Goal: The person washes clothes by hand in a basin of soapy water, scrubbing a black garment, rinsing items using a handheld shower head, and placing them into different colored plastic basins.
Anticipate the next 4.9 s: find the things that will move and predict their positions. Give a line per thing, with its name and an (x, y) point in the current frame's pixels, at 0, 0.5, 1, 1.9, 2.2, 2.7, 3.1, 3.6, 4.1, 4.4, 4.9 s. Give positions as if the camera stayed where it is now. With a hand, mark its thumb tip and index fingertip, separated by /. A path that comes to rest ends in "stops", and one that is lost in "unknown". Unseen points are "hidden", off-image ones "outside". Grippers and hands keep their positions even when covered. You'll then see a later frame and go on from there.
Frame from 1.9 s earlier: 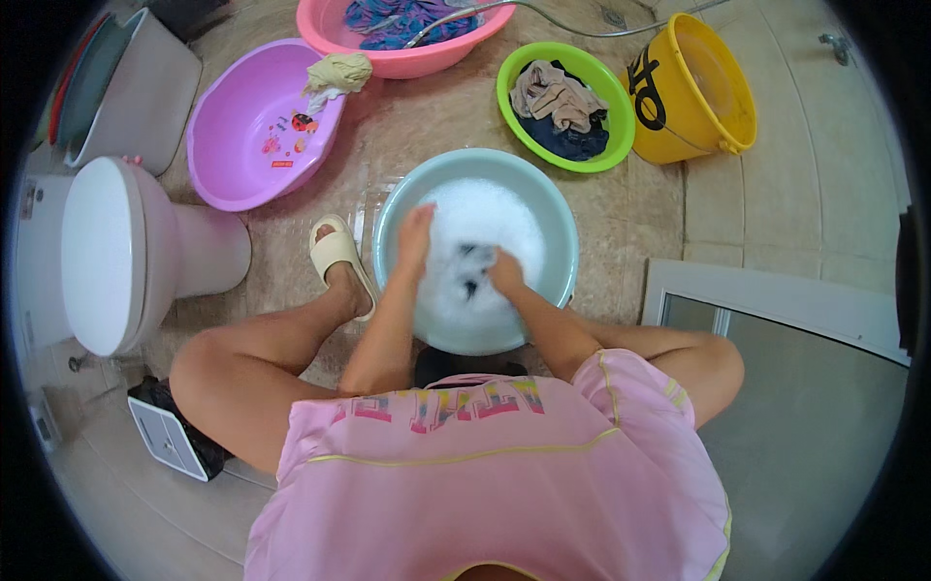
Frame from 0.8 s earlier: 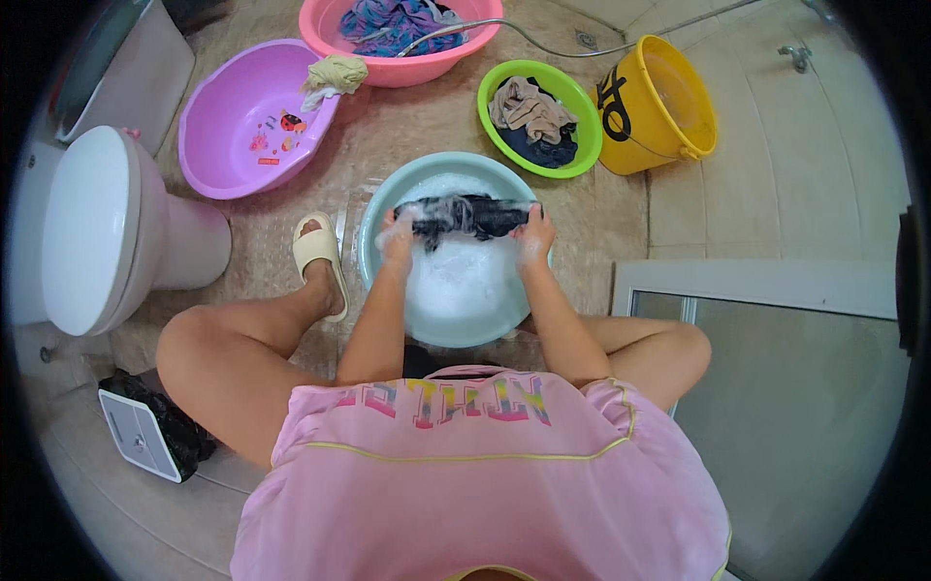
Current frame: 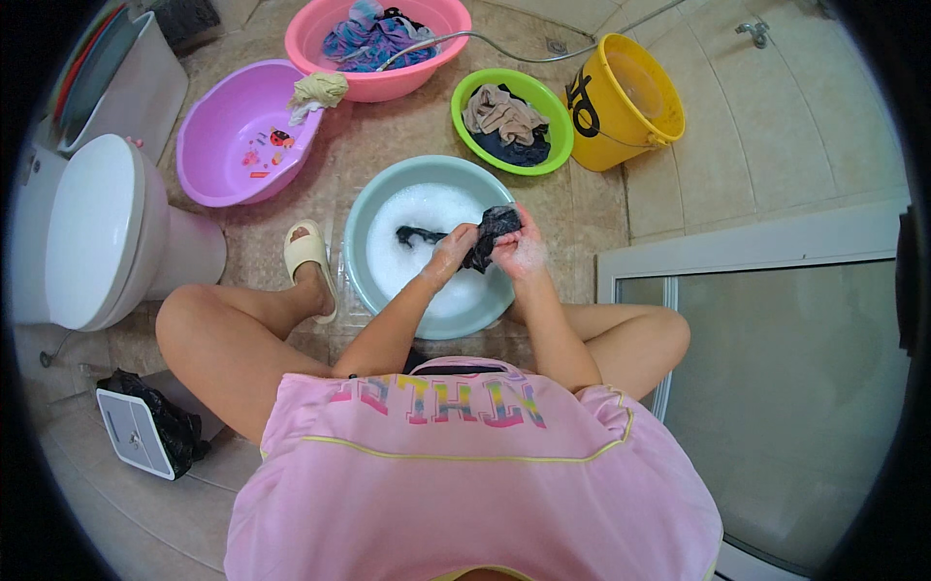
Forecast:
black garment: (487, 235) (445, 230) (470, 215) (445, 216) (457, 222) (435, 263) (436, 240) (454, 209) (501, 201) (499, 221) (459, 230)
left hand: (477, 230)/(479, 232) (458, 194)/(462, 199) (449, 196)/(450, 195) (406, 197)/(408, 188) (412, 184)/(419, 176) (413, 238)/(409, 218) (410, 218)/(424, 222) (415, 196)/(426, 193) (417, 154)/(428, 153) (422, 150)/(434, 158) (423, 177)/(432, 177)
right hand: (519, 204)/(520, 216) (470, 228)/(458, 231) (518, 197)/(495, 189) (502, 220)/(516, 221) (502, 198)/(504, 203) (431, 256)/(434, 248) (409, 251)/(417, 241) (488, 163)/(472, 180) (578, 167)/(549, 165) (586, 176)/(557, 172) (495, 257)/(500, 250)

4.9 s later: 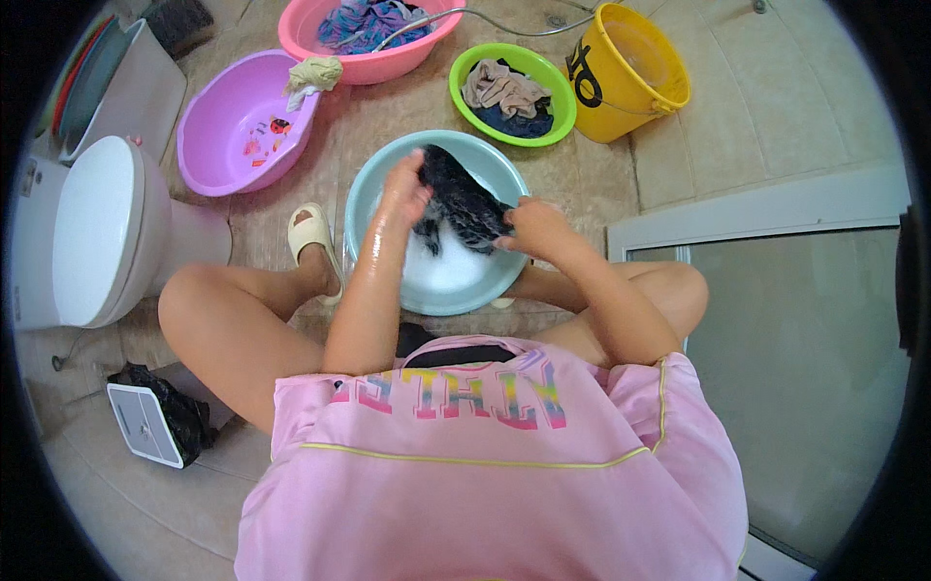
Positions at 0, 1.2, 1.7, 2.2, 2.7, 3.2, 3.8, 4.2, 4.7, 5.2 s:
black garment: (461, 202) (483, 174) (462, 209) (447, 233) (450, 216) (452, 239) (450, 231) (422, 225) (433, 223) (455, 237)
left hand: (423, 151)/(432, 150) (461, 158)/(460, 167) (422, 172)/(444, 168) (428, 232)/(429, 229) (437, 232)/(423, 224) (416, 217)/(422, 222) (436, 209)/(449, 211) (386, 209)/(388, 209) (421, 194)/(442, 201) (431, 208)/(447, 211)
right hand: (498, 227)/(503, 221) (449, 165)/(447, 156) (449, 214)/(447, 202) (479, 247)/(479, 240) (460, 188)/(453, 185) (460, 224)/(459, 203) (433, 240)/(437, 239) (444, 222)/(443, 205) (432, 249)/(421, 233) (442, 211)/(450, 207)

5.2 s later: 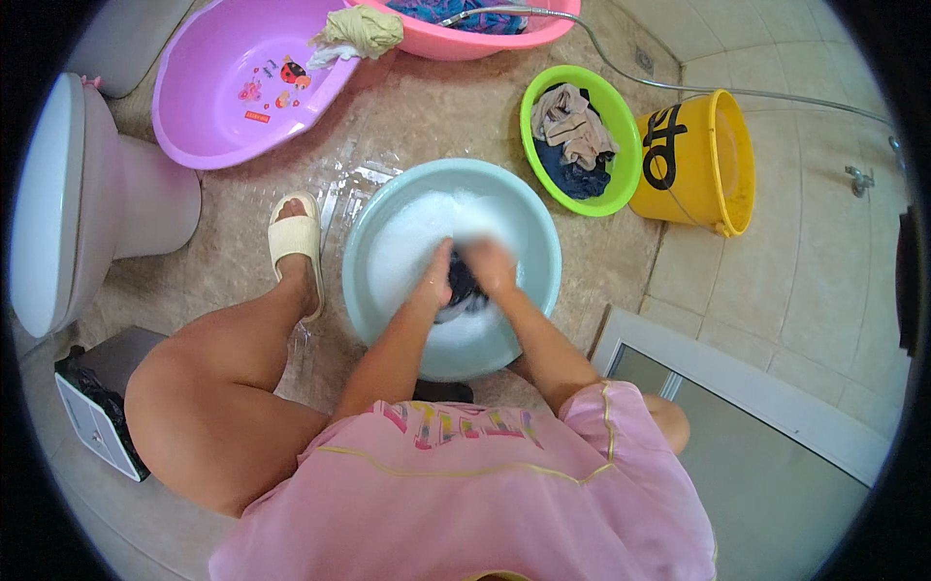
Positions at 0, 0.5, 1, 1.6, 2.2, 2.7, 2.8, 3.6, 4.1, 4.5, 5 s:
black garment: (463, 282) (452, 268) (461, 259) (437, 257) (470, 248) (443, 243) (428, 250) (454, 258) (456, 260) (445, 285) (445, 284)
left hand: (446, 238)/(460, 242) (428, 221)/(421, 218) (453, 234)/(473, 243) (425, 244)/(406, 211) (460, 232)/(474, 232) (411, 216)/(412, 222) (414, 219)/(396, 219) (455, 234)/(466, 238) (432, 242)/(423, 242) (432, 262)/(416, 265) (445, 238)/(469, 247)
right hand: (459, 253)/(468, 248) (469, 253)/(477, 239) (456, 263)/(463, 269) (456, 257)/(461, 250) (472, 243)/(478, 246) (465, 238)/(473, 234) (453, 264)/(455, 254) (448, 266)/(457, 264) (485, 266)/(498, 276) (451, 296)/(463, 289) (423, 301)/(426, 284)

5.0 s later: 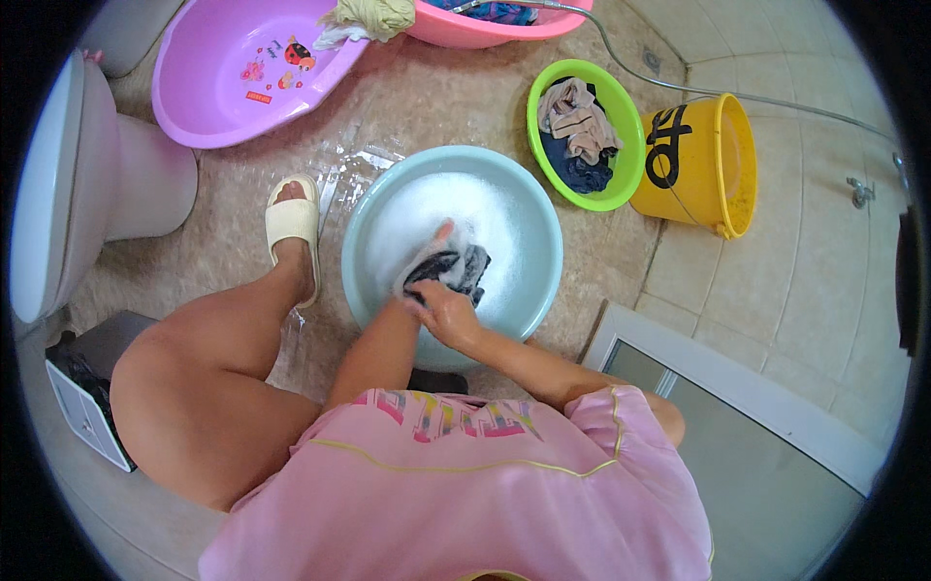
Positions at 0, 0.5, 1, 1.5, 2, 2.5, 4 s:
black garment: (447, 273) (465, 269) (457, 263) (472, 255) (453, 234) (446, 257) (467, 245)
left hand: (448, 226)/(472, 236) (463, 228)/(475, 234) (418, 223)/(413, 207) (472, 226)/(484, 230) (399, 211)/(404, 208) (444, 210)/(463, 225) (470, 232)/(487, 234)
right hand: (424, 290)/(427, 272) (469, 238)/(475, 246) (473, 238)/(475, 230) (484, 226)/(484, 234) (472, 229)/(475, 218) (425, 288)/(434, 284) (476, 242)/(479, 246)

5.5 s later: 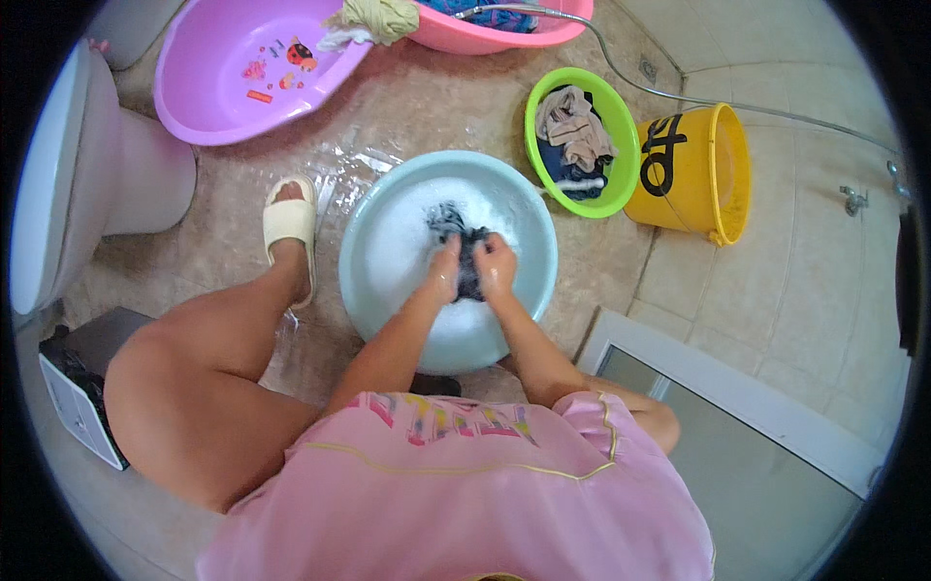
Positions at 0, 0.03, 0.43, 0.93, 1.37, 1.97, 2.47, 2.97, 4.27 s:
black garment: (465, 256) (459, 255) (434, 237) (448, 259) (431, 267) (465, 254) (525, 271) (478, 307) (502, 295)
left hand: (459, 233)/(475, 241) (454, 233)/(471, 241) (431, 228)/(424, 239) (438, 233)/(460, 239) (455, 243)/(471, 246) (451, 244)/(446, 255) (550, 243)/(551, 224) (550, 331)/(530, 317) (550, 331)/(540, 318)
right hand: (473, 246)/(479, 253) (459, 258)/(466, 263) (466, 263)/(466, 254) (419, 291)/(423, 277) (430, 271)/(434, 269) (487, 262)/(487, 253) (591, 280)/(587, 272) (473, 300)/(459, 295) (506, 267)/(497, 263)

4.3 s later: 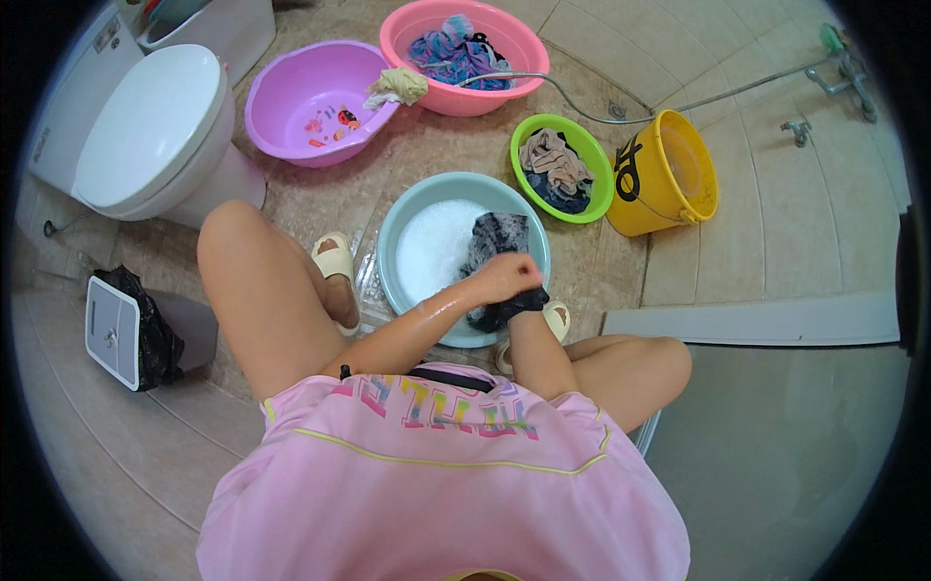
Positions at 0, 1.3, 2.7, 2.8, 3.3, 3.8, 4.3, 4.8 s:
black garment: (499, 263) (453, 268) (471, 263) (465, 264) (489, 272) (485, 274) (501, 290) (478, 256)
left hand: (540, 282)/(532, 278) (418, 242)/(408, 235) (484, 238)/(476, 232) (492, 238)/(484, 230) (529, 281)/(522, 252) (549, 308)/(556, 306) (517, 285)/(524, 277) (404, 212)/(410, 217)
right hand: (500, 243)/(493, 242) (474, 274)/(476, 270) (481, 249)/(474, 246) (481, 248)/(473, 245) (485, 249)/(485, 237) (487, 266)/(483, 253) (473, 255)/(469, 240) (604, 253)/(595, 252)

